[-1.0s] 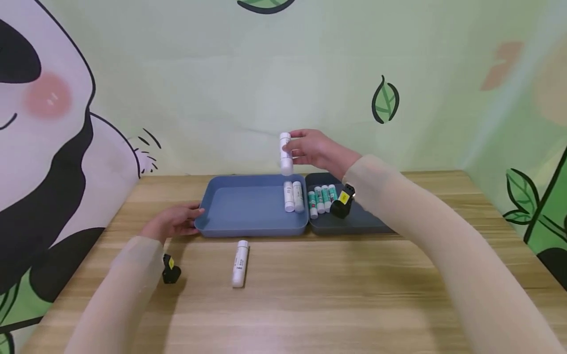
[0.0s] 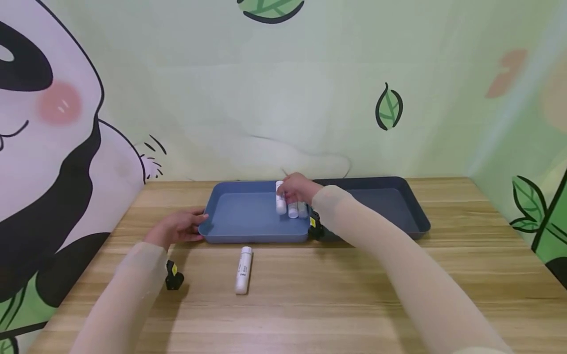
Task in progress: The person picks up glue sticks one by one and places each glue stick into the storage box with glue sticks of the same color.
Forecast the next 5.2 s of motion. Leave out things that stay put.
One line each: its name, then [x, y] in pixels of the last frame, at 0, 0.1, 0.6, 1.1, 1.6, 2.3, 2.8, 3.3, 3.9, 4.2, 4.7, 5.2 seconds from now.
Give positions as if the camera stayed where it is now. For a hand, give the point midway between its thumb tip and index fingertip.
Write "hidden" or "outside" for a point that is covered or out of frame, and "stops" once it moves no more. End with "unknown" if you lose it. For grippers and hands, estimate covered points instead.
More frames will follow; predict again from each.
right hand: [278, 186] [278, 188] [278, 188] [278, 193] [277, 192] [277, 170] [276, 195] [261, 242] [243, 256] stops

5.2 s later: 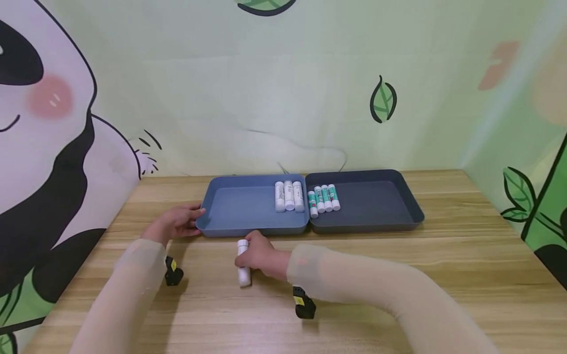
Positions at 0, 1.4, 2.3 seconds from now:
white glue stick: [244, 263] [252, 184] [264, 158]
right hand: [241, 248] [250, 174] [259, 154]

